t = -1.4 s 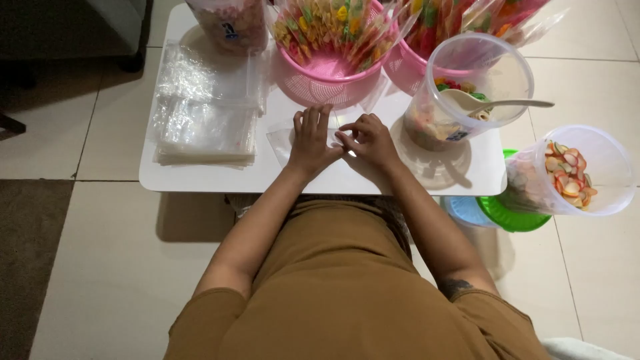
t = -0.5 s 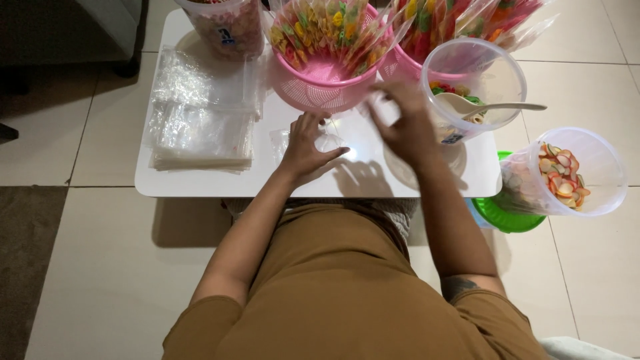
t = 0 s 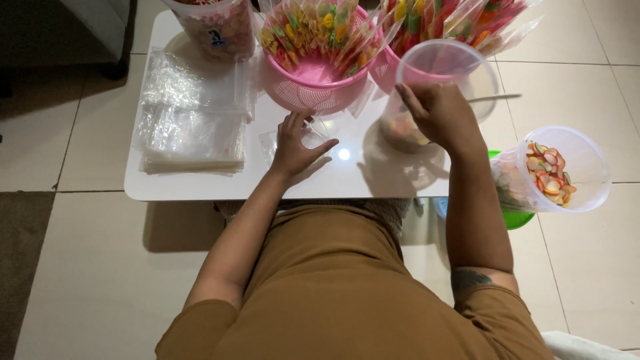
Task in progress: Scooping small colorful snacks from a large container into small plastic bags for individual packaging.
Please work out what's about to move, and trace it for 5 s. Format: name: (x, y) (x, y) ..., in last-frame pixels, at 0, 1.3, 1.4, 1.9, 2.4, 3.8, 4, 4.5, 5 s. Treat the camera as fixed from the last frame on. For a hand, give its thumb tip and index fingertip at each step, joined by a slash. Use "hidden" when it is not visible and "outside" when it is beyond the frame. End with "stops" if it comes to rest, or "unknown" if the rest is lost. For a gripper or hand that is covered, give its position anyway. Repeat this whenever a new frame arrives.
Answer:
small clear plastic bag: (315, 131) (316, 130) (316, 130) (314, 129) (311, 126) (303, 128) stops
clear tub of colorful snacks: (436, 96) (405, 100) (405, 100) (388, 100) (382, 103) stops
cream plastic spoon: (472, 100) (414, 94) (412, 94) (396, 88) (400, 87) (377, 48) (417, 52) (392, 108) (400, 91)
left hand: (336, 143)/(315, 115) (335, 143)/(318, 112) (335, 142)/(318, 113) (333, 139)/(316, 111) (329, 135)/(311, 109) (323, 136)/(302, 107) stops
right hand: (395, 89)/(410, 116) (424, 95)/(431, 102) (419, 93)/(427, 103) (400, 88)/(407, 94) (404, 88)/(412, 99) (388, 50)/(387, 48) (425, 59)/(430, 77) (401, 112)/(402, 109) (409, 93)/(419, 104)

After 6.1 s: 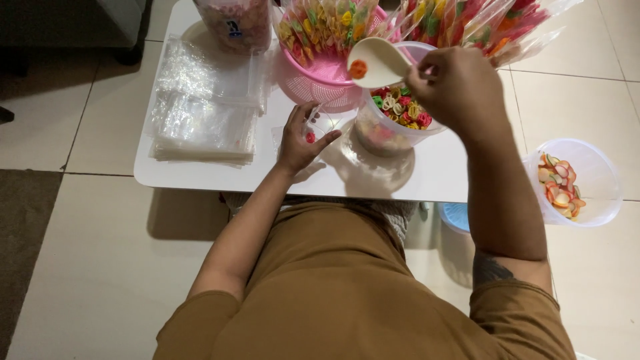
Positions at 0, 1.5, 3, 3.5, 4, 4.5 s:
cream plastic spoon: (400, 68) (425, 94) (425, 74) (394, 60) (416, 105) (411, 100)
right hand: (410, 77)/(410, 75) (430, 95)/(441, 106) (428, 79)/(440, 96) (404, 66)/(407, 68) (425, 107)/(428, 103) (418, 108)/(430, 108)

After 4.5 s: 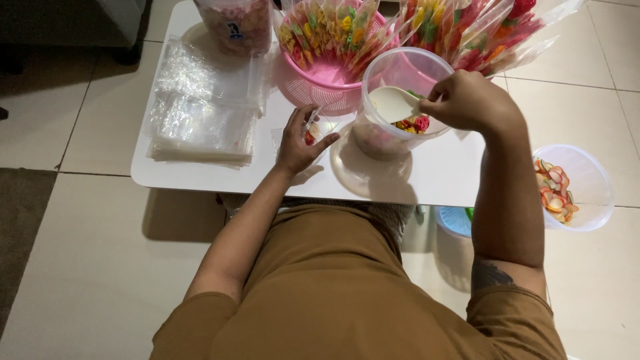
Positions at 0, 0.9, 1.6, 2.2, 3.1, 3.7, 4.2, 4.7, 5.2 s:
cream plastic spoon: (410, 104) (394, 65) (400, 105) (413, 103) (418, 94) (388, 80) (414, 106) (409, 112) (401, 117)
right hand: (418, 112)/(429, 112) (402, 72)/(407, 74) (407, 112)/(407, 109) (421, 109)/(430, 104) (422, 95)/(435, 114) (391, 86)/(402, 87) (424, 108)/(426, 107) (417, 113)/(426, 111) (405, 120)/(410, 116)

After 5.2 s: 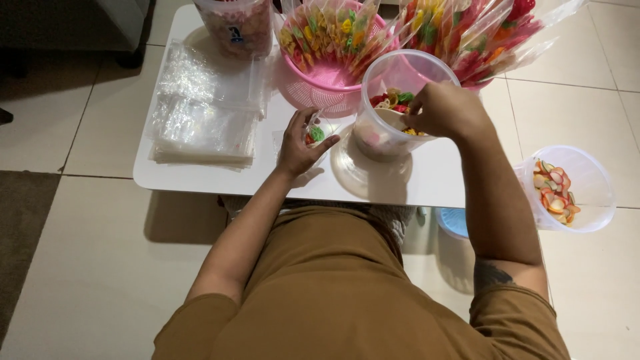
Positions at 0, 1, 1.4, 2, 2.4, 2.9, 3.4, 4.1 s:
cream plastic spoon: (401, 119) (413, 92) (421, 79) (419, 64) (401, 114) (400, 114) (420, 80) (409, 62)
right hand: (405, 122)/(410, 118) (415, 94)/(429, 105) (423, 84)/(439, 101) (420, 74)/(433, 74) (408, 118)/(410, 113) (404, 117)/(412, 116) (425, 82)/(437, 98) (412, 68)/(421, 68)

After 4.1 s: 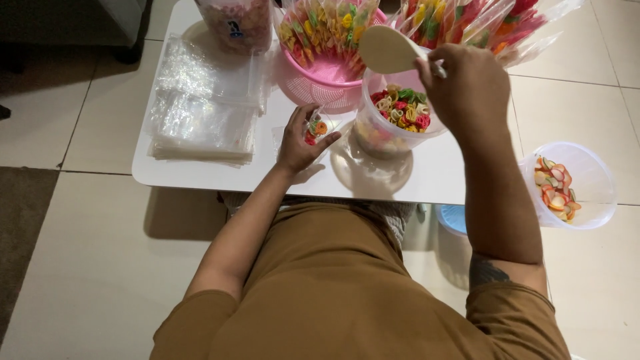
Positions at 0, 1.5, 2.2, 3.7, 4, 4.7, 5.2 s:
cream plastic spoon: (412, 56) (418, 105) (418, 105) (397, 107) (418, 88) (425, 67) (401, 53)
right hand: (414, 63)/(424, 63) (307, 162)/(307, 153) (304, 167)/(313, 165) (407, 111)/(411, 110) (422, 95)/(433, 96) (435, 71)/(447, 90) (413, 62)/(420, 68)

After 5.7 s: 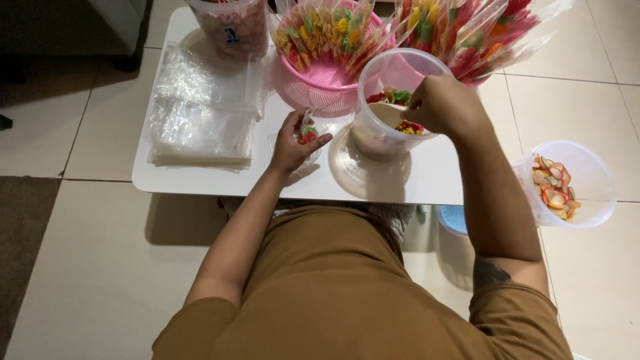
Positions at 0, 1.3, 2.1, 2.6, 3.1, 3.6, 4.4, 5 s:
cream plastic spoon: (398, 114) (417, 67) (412, 100) (407, 110) (403, 118) (416, 69) (407, 101) (404, 107)
right hand: (405, 119)/(409, 114) (425, 74)/(440, 91) (420, 103)/(432, 101) (415, 110)/(432, 119) (405, 123)/(415, 119) (425, 73)/(438, 82) (413, 104)/(418, 100) (413, 109)/(424, 109)

